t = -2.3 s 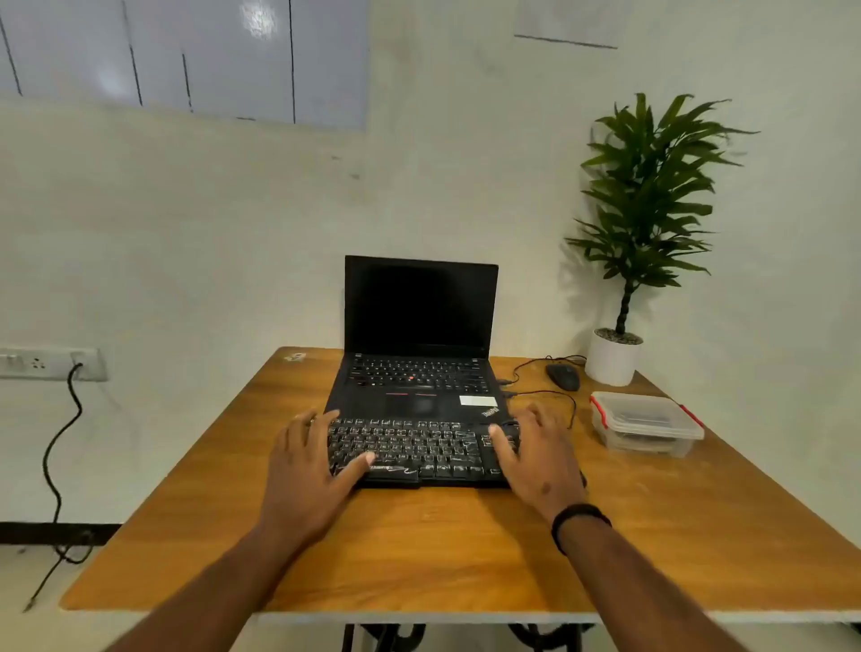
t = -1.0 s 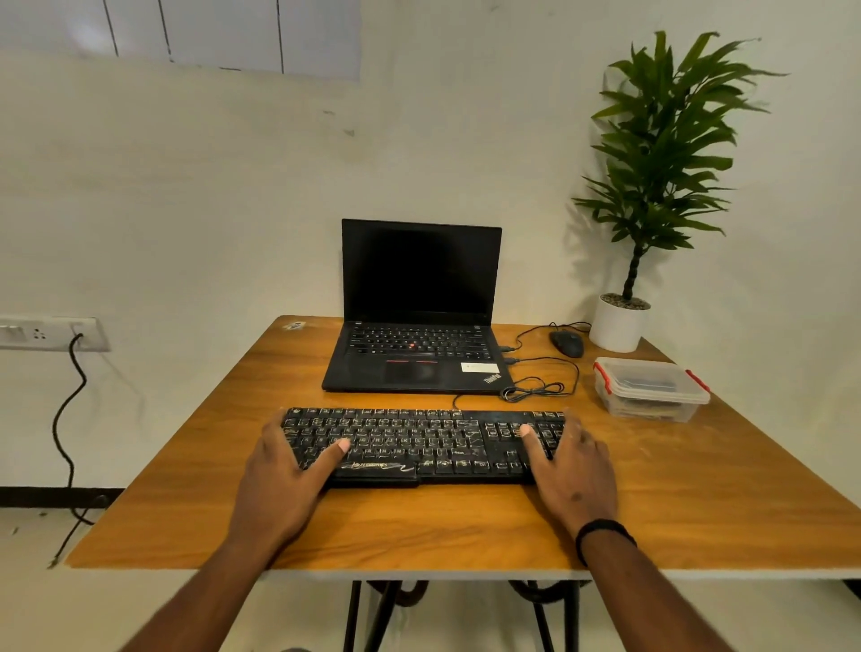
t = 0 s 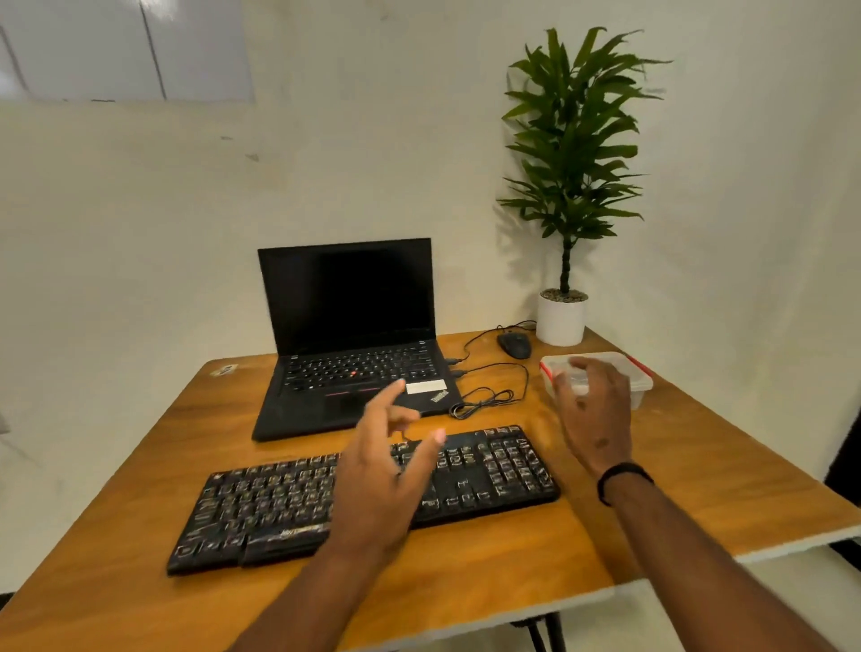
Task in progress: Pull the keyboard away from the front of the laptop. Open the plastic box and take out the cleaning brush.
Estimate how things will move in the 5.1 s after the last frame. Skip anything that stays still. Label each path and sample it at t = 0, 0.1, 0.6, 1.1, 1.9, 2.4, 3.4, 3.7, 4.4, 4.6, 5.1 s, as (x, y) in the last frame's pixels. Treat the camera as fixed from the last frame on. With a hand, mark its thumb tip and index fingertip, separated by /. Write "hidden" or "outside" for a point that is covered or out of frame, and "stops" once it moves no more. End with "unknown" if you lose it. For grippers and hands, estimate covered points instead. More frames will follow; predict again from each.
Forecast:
translucent plastic box lid: (596, 370) (596, 370) (592, 370) (591, 373) (609, 368) (615, 451) stops
black and grey cleaning brush: hidden hidden hidden hidden hidden (604, 382) (583, 372) (537, 326) (364, 432) (322, 442) (299, 468)
left hand: (440, 430)/(406, 383) (495, 399)/(479, 380) (552, 352)/(536, 367) (533, 377)/(535, 378) (574, 379)/(557, 369) (551, 453)/(577, 457) (563, 376)/(566, 375) (507, 325)/(518, 339) (333, 401)/(353, 408) (283, 407)/(320, 414) (256, 436)/(282, 424)
right hand: (562, 373)/(570, 365) (602, 354)/(608, 348) (643, 357)/(642, 364) (650, 364)/(646, 364) (683, 339)/(665, 361) (670, 426)/(667, 444) (588, 381)/(578, 365) (529, 334)/(530, 321) (379, 410)/(337, 425) (323, 431)/(325, 423) (291, 460)/(297, 438)

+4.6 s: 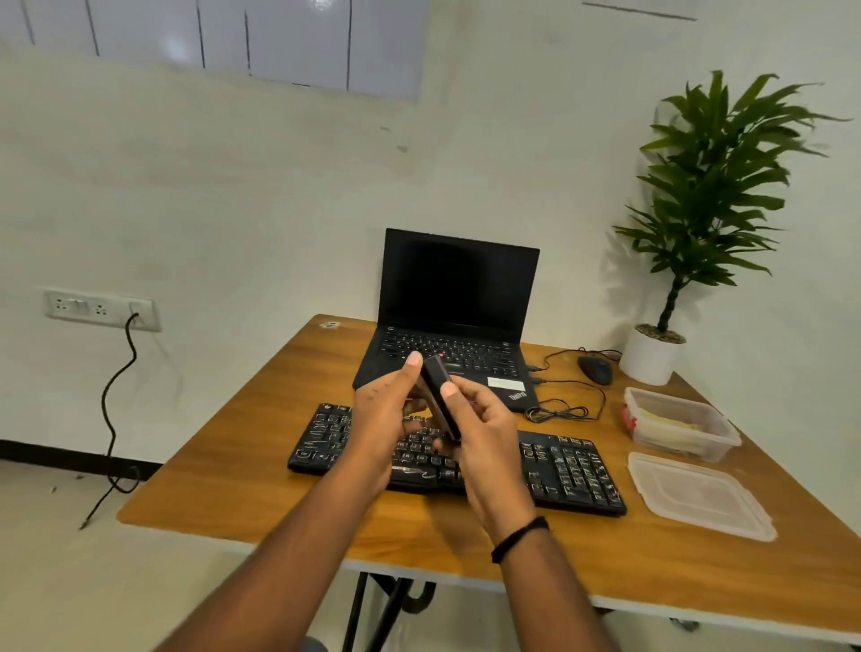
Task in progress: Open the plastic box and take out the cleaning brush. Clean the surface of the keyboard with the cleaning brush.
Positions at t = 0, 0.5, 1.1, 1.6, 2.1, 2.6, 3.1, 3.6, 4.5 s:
black and grey cleaning brush: (439, 397) (414, 412) (414, 403) (396, 400) (376, 351) (342, 369) (340, 380) (339, 386) (361, 379)
left hand: (418, 359)/(442, 374) (391, 377)/(409, 374) (402, 395)/(411, 387) (382, 419)/(348, 357) (324, 468)/(293, 366) (330, 474)/(298, 365) (331, 473)/(299, 368) (331, 479)/(302, 367) (336, 475)/(310, 374)
right hand: (445, 387)/(443, 382) (412, 404)/(416, 389) (409, 392)/(418, 399) (417, 375)/(381, 396) (364, 336)/(365, 350) (323, 366)/(335, 375) (322, 382)/(339, 394) (321, 389)/(335, 396) (341, 382)/(358, 391)

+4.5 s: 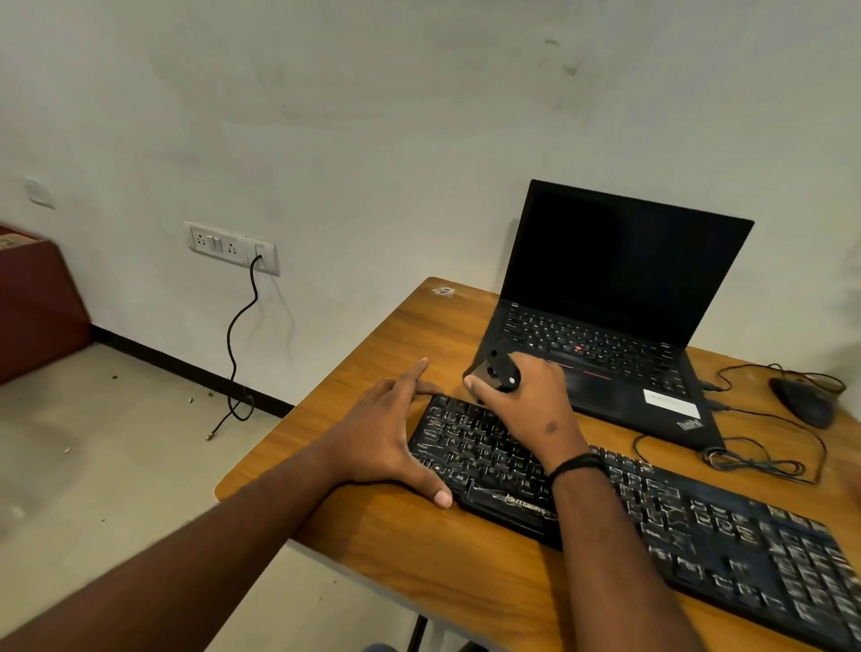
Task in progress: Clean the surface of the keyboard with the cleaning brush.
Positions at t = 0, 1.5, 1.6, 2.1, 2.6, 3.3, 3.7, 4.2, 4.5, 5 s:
black and grey cleaning brush: (492, 375) (535, 383) (524, 385) (502, 377) (495, 379) (475, 379) (513, 367) (496, 376) (476, 384) (468, 385)
right hand: (467, 375)/(488, 391) (510, 381)/(533, 400) (499, 387)/(523, 403) (477, 383)/(498, 385) (478, 389)/(486, 369) (457, 387)/(471, 381) (494, 362)/(511, 361) (472, 374)/(492, 374) (466, 360)/(482, 384) (452, 366)/(468, 382)

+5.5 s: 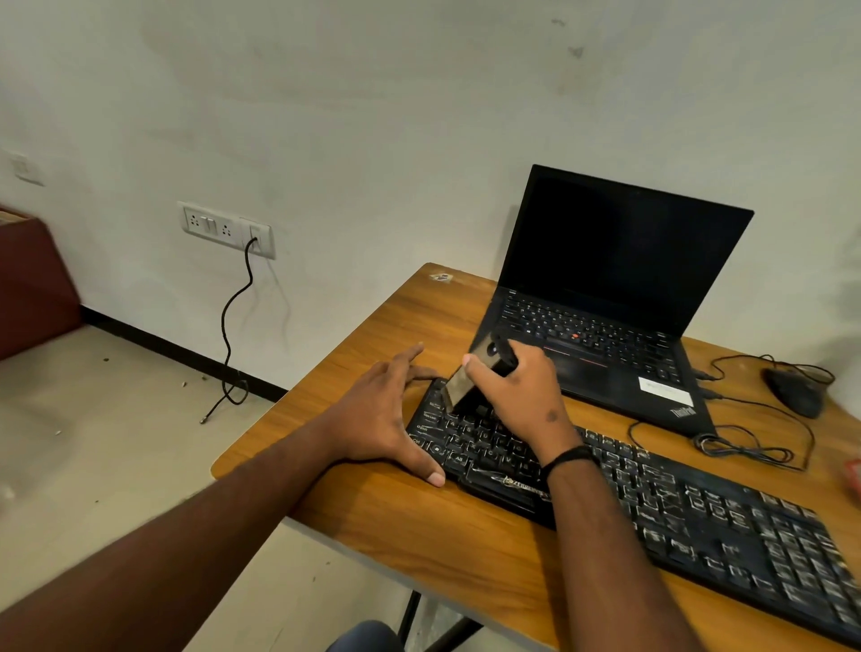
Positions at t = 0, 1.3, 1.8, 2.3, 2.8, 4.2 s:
black and grey cleaning brush: (479, 374) (464, 379) (465, 376) (486, 380) (439, 369) (490, 385)
right hand: (468, 353)/(485, 376) (450, 360)/(472, 387) (451, 352)/(470, 379) (472, 361)/(493, 383) (419, 363)/(446, 384) (471, 360)/(491, 391)

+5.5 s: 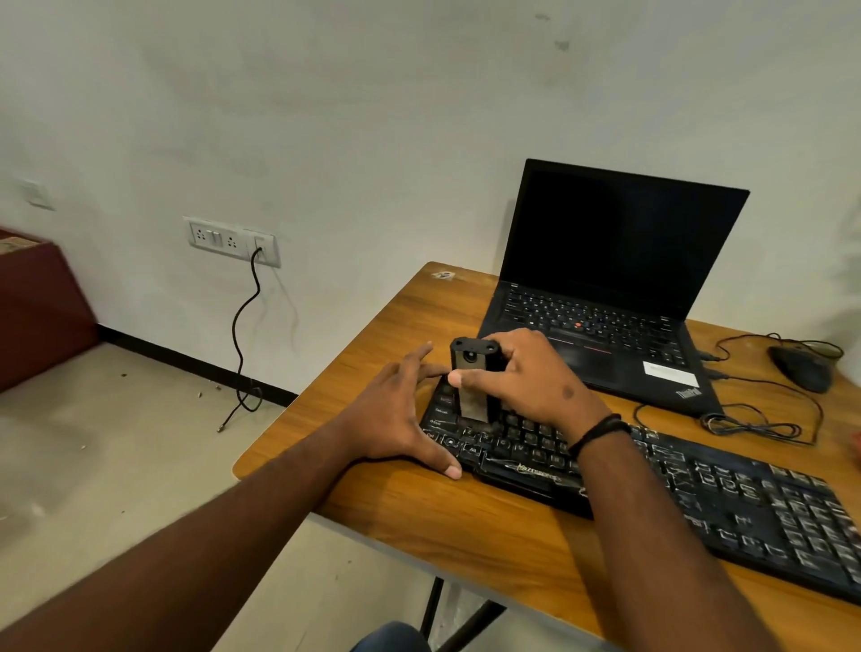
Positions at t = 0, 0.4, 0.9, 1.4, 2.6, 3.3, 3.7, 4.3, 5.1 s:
black and grey cleaning brush: (475, 379) (493, 377) (480, 380) (452, 377) (474, 376) (459, 377) (480, 366) (506, 380) (522, 376)
right hand: (449, 373)/(478, 380) (468, 373)/(488, 373) (462, 369)/(462, 331) (433, 368)/(447, 361) (458, 370)/(474, 366) (448, 369)/(463, 367) (467, 360)/(482, 357) (492, 364)/(506, 365) (512, 353)/(530, 363)

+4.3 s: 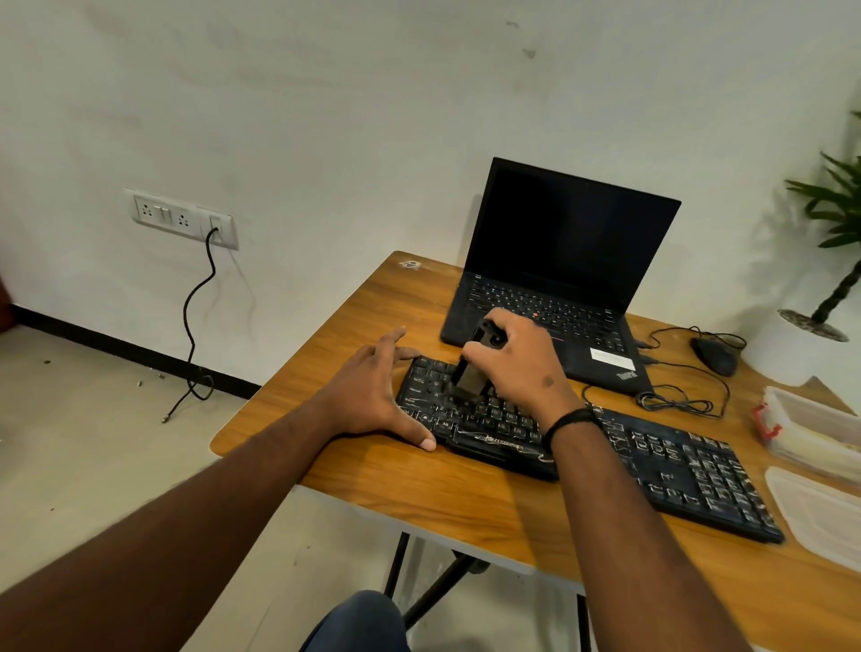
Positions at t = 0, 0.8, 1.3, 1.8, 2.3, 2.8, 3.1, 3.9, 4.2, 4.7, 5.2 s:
black and grey cleaning brush: (478, 359) (491, 356) (514, 351) (506, 367) (507, 367) (502, 366) (496, 360) (464, 353) (483, 350) (455, 349) (431, 358)
right hand: (465, 345)/(478, 345) (483, 336)/(498, 344) (509, 321)/(525, 345) (494, 350)/(520, 363) (498, 351)/(517, 353) (498, 348)/(515, 352) (489, 345)/(507, 349) (457, 331)/(477, 333) (478, 329)/(497, 335) (452, 327)/(470, 333) (410, 350)/(430, 364)

